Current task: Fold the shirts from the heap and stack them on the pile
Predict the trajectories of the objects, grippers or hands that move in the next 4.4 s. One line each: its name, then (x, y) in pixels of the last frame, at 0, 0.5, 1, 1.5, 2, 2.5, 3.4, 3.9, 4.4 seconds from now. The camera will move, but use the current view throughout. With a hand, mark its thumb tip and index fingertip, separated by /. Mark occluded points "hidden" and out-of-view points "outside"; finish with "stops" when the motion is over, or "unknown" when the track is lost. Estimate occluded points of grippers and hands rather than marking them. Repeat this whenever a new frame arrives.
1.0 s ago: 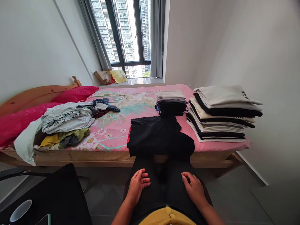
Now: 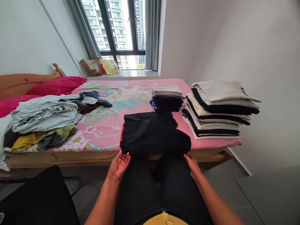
black T-shirt with red heart: (154, 134) (155, 139) (155, 138) (154, 142) (152, 139) (151, 142) (153, 165) (183, 221) (168, 155)
left hand: (123, 153)/(123, 153) (116, 162)/(114, 163) (128, 159)/(125, 160) (126, 168)/(125, 162) (125, 169)/(126, 162) (119, 173)/(120, 168) (115, 206)/(117, 204) unknown
right hand: (184, 154)/(185, 153) (195, 156)/(198, 157) (197, 154)/(199, 156) (200, 159)/(202, 160) (175, 162)/(174, 157) (190, 164)/(185, 161) (203, 185)/(199, 181) outside/(294, 171) (260, 79)/(245, 81)

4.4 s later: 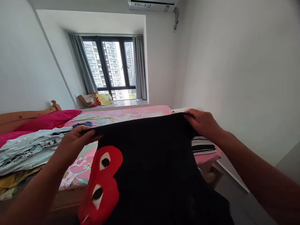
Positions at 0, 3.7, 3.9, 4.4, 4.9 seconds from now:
black T-shirt with red heart: (152, 172) (131, 155) (116, 153) (124, 155) (125, 151)
right hand: (185, 115)/(182, 116) (122, 121)/(122, 121) (109, 126)/(111, 122) (157, 156)/(158, 158) (150, 164)/(151, 167)

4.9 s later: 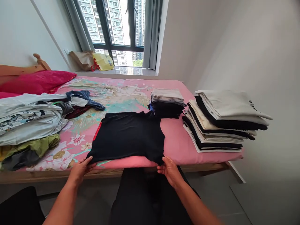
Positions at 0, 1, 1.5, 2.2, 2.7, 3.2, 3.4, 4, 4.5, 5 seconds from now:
black T-shirt with red heart: (129, 136) (129, 137) (130, 139) (134, 140) (140, 137) (156, 142) (159, 141) (155, 143) (153, 144) (154, 152)
right hand: (162, 159)/(162, 162) (167, 159)/(169, 161) (165, 136)/(166, 139) (167, 135)/(166, 140) (169, 135)/(168, 140) (188, 137)/(184, 139) (192, 139)/(188, 145) (186, 166)/(185, 168) (186, 166)/(185, 167) (194, 175)/(192, 178)

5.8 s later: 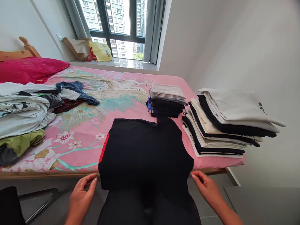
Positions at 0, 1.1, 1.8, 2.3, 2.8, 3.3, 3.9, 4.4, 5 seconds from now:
black T-shirt with red heart: (145, 155) (142, 146) (145, 151) (145, 151) (145, 151) (145, 151) (148, 150) (148, 157) (147, 142)
left hand: (98, 178)/(97, 174) (119, 121)/(118, 120) (129, 131)/(131, 125) (133, 127)/(132, 121) (136, 128)/(136, 121) (116, 142)/(113, 135) (110, 185)/(109, 185) (102, 195)/(99, 203) (108, 152)/(108, 151)
right hand: (192, 176)/(191, 177) (166, 116)/(165, 115) (161, 130)/(160, 124) (159, 129)/(161, 123) (158, 130)/(160, 122) (174, 143)/(176, 136) (188, 193)/(187, 195) (199, 193)/(195, 196) (191, 136)/(189, 139)

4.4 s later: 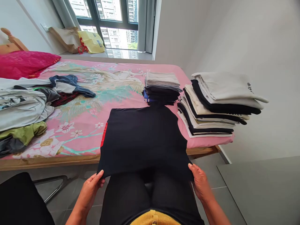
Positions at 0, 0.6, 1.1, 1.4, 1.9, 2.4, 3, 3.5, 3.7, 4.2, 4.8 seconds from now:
black T-shirt with red heart: (144, 141) (143, 128) (141, 128) (145, 129) (145, 129) (144, 127) (143, 128) (143, 128) (144, 128) (141, 127) (141, 127)
left hand: (104, 171)/(102, 178) (106, 137)/(107, 137) (105, 148)/(103, 147) (103, 145)/(103, 144) (114, 129)/(114, 125) (104, 137)/(100, 141) (109, 144)/(101, 148) (105, 145)/(102, 147) (108, 142)/(111, 138) (126, 142)/(123, 132) (151, 140)/(158, 131)
right hand: (188, 164)/(185, 167) (183, 118)/(181, 121) (182, 139)/(184, 141) (179, 141)/(183, 144) (179, 141)/(182, 144) (179, 140)/(183, 143) (180, 140)/(184, 144) (182, 143)/(185, 146) (180, 138)/(180, 138) (165, 134)/(165, 129) (159, 130)/(159, 123)

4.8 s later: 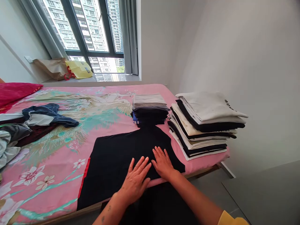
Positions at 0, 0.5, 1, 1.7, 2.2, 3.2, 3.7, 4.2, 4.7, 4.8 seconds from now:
black T-shirt with red heart: (129, 161) (129, 161) (130, 161) (132, 167) (132, 168) (131, 168) stops
left hand: (145, 177)/(152, 164) (129, 150)/(130, 144) (104, 141)/(109, 136) (93, 171)/(99, 167) (91, 180)/(97, 169) (95, 171)/(97, 162) (145, 164)/(144, 157) (79, 176)/(72, 168) (128, 171)/(129, 160) (143, 169)/(144, 155)
right hand: (153, 159)/(153, 149) (157, 144)/(156, 141) (149, 124)/(154, 122) (167, 152)/(165, 150) (164, 156)/(162, 154) (145, 165)/(139, 160) (141, 153)/(139, 152) (152, 152)/(152, 145) (168, 161)/(166, 153) (169, 157)/(166, 154)

